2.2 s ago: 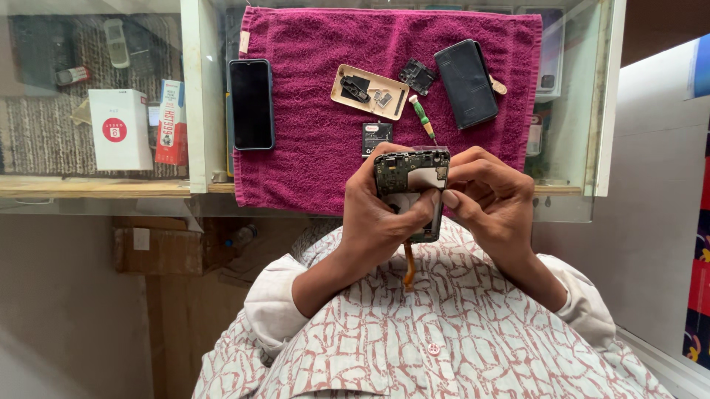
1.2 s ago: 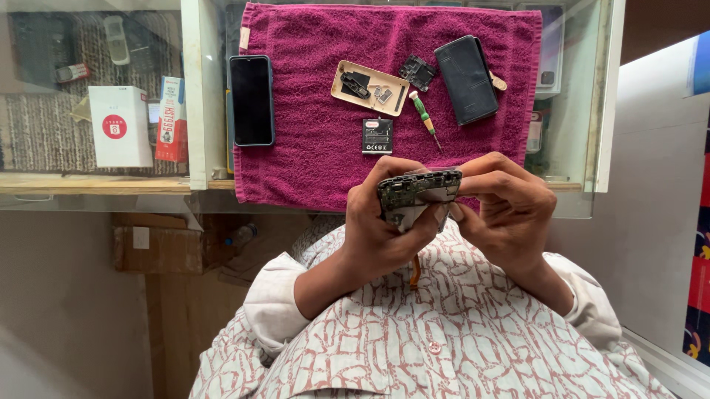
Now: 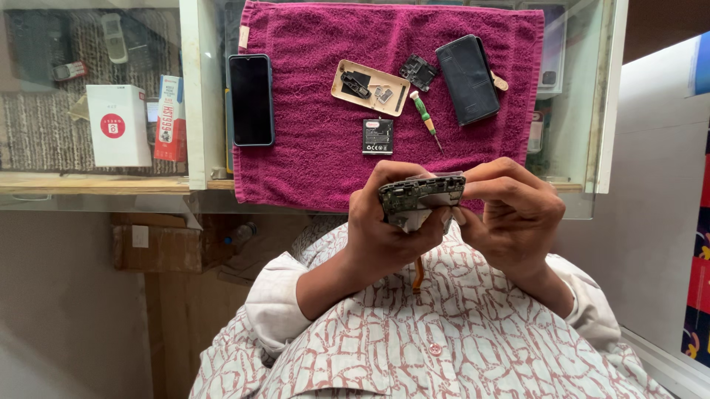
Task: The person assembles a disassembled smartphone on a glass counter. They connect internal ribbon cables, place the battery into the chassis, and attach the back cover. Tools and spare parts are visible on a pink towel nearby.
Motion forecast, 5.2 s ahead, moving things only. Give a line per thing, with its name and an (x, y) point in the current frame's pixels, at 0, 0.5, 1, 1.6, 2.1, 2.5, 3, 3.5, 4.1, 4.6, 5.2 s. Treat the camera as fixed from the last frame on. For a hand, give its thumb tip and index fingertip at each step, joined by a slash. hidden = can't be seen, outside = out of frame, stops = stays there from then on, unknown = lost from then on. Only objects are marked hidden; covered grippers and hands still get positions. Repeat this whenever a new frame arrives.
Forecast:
opened smartphone chassis: (420, 199) (420, 197) (409, 195) (411, 194) (415, 195) (416, 195) (416, 201) (427, 191) (420, 191) (432, 192) (435, 185)
left hand: (450, 209)/(426, 176) (449, 207)/(428, 172) (422, 180)/(412, 160) (422, 177)/(409, 167) (427, 182)/(416, 169) (428, 184)/(417, 171) (418, 182)/(419, 172) (414, 247)/(407, 166) (411, 196)/(418, 182) (421, 198)/(424, 187) (426, 195)/(425, 184)
right hand: (452, 208)/(460, 186) (450, 203)/(457, 182) (439, 205)/(443, 170) (441, 186)/(442, 181) (444, 191)/(444, 180) (444, 189)/(445, 181) (448, 185)/(441, 173) (454, 157)/(452, 148) (440, 168)/(436, 137) (428, 182)/(434, 147) (442, 188)/(445, 166)

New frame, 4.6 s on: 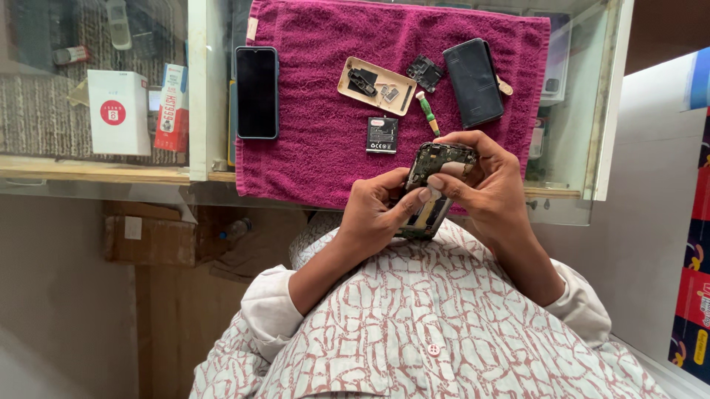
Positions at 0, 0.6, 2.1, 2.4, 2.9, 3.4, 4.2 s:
left hand: (425, 193)/(428, 183) (430, 190)/(430, 179) (422, 177)/(422, 181) (428, 179)/(433, 181) (429, 183)/(434, 181) (425, 185)/(431, 181) (387, 150)/(391, 143)
right hand: (433, 178)/(440, 143) (447, 183)/(451, 162) (435, 182)/(441, 154) (437, 180)/(443, 148) (449, 163)/(444, 159) (450, 162)/(443, 160) (444, 157)/(436, 152)

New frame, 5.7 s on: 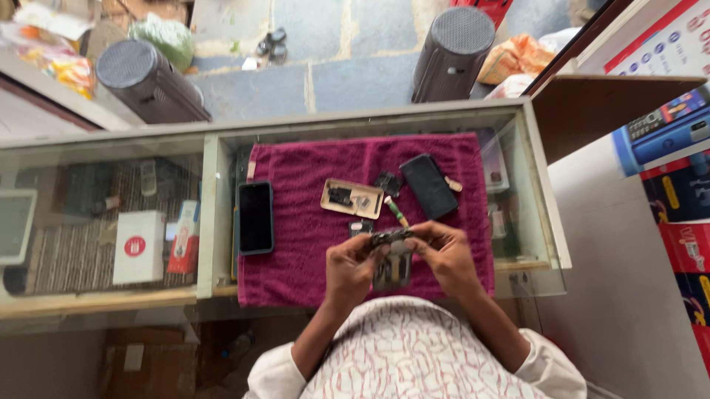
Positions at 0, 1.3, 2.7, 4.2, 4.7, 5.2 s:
opened smartphone chassis: (392, 256) (373, 272) (334, 252) (370, 244) (380, 246) (377, 249)
black phone battery: (361, 228) (361, 228) (387, 227) (376, 253) (385, 259) (382, 262)
left hand: (388, 244)/(387, 245) (362, 251)/(366, 248) (308, 241)/(317, 239) (347, 235)/(358, 231) (369, 252)/(368, 238) (367, 248)/(366, 239)
right hand: (407, 241)/(405, 234) (392, 249)/(386, 242) (395, 227)/(394, 216) (381, 266)/(392, 234) (392, 267)/(395, 260) (388, 270)/(391, 261)

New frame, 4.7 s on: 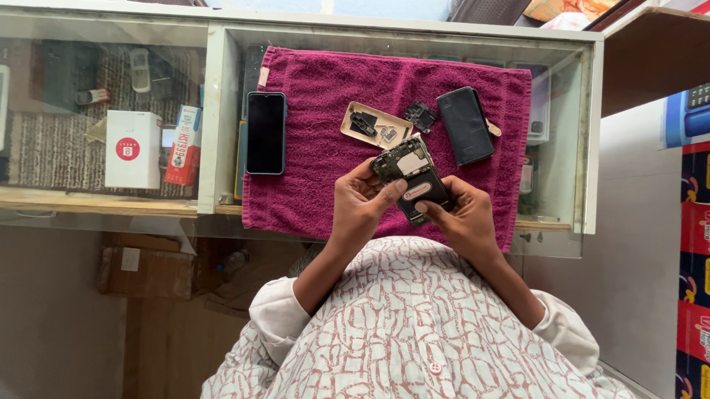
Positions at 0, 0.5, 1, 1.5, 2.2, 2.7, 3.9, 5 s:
opened smartphone chassis: (412, 180) (408, 182) (413, 181) (411, 183) (411, 187) (412, 189) (405, 204) (406, 200)
black phone battery: (419, 194) (415, 196) (421, 196) (419, 197) (415, 199) (417, 201) (411, 211) (412, 206)
left hand: (402, 184)/(401, 168) (399, 179)/(398, 169) (406, 182)/(408, 167) (405, 180)/(406, 168) (398, 177)/(405, 161) (398, 180)/(406, 165) (375, 170)/(425, 141) (390, 157)/(394, 150)
right hand: (420, 204)/(424, 197) (416, 207)/(420, 198) (419, 206)/(425, 197) (415, 207)/(424, 200) (422, 205)/(409, 205) (424, 207)/(411, 216) (425, 209)/(415, 228) (416, 199)/(419, 194)

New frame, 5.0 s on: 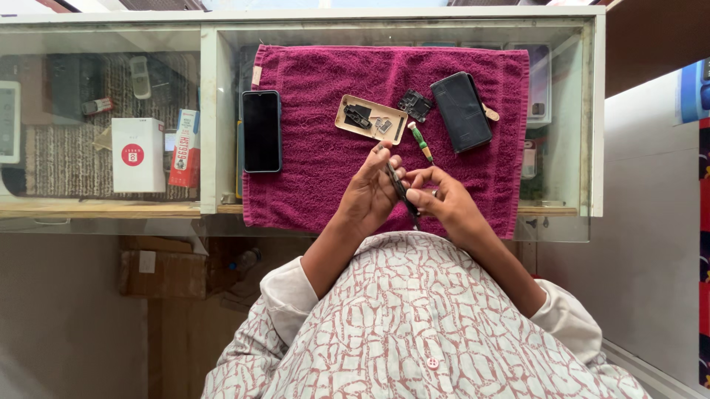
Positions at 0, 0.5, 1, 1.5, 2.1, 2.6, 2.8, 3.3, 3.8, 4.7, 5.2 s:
opened smartphone chassis: (402, 194) (388, 183) (360, 178) (332, 197) (353, 190) (390, 193) (400, 203) (389, 211) (399, 163) (380, 149) (380, 150)
black phone battery: (407, 199) (394, 190) (369, 185) (339, 205) (355, 199) (384, 198) (391, 205) (379, 210) (392, 154) (376, 139) (377, 143)
left hand: (383, 152)/(387, 144) (363, 153)/(385, 131) (375, 189)/(373, 156) (338, 206)/(341, 180) (355, 198)/(359, 177) (389, 203)/(387, 192) (395, 213)/(392, 194) (387, 217)/(395, 196) (391, 173)/(387, 150) (396, 170)/(382, 140) (403, 172)/(384, 145)
right hand: (410, 192)/(415, 188) (393, 216)/(407, 198) (374, 211)/(384, 186) (370, 131)/(379, 133) (388, 124)/(393, 129) (432, 151)/(428, 143) (428, 172)/(425, 165) (417, 188)/(419, 190) (430, 170)/(428, 170) (449, 161)/(446, 153) (421, 179)/(424, 168)

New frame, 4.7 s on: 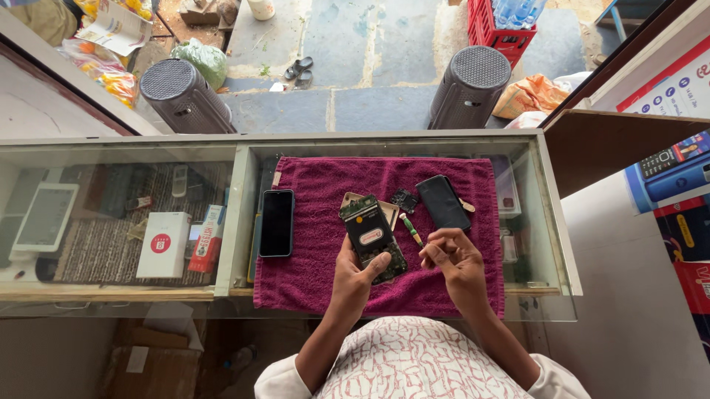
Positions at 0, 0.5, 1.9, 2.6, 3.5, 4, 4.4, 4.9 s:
opened smartphone chassis: (373, 238) (373, 239) (374, 219) (367, 225) (371, 238) (372, 245) stops
left hand: (387, 255)/(375, 231) (392, 257)/(376, 235) (394, 241)/(375, 222) (389, 245)/(371, 223) (384, 260)/(370, 225) stops
right hand: (432, 248)/(429, 241) (409, 263)/(410, 253) (405, 244)/(407, 235) (403, 249)/(405, 245) (424, 259)/(417, 250) (420, 263)/(413, 238) (416, 262)/(423, 227) (405, 282)/(408, 281)

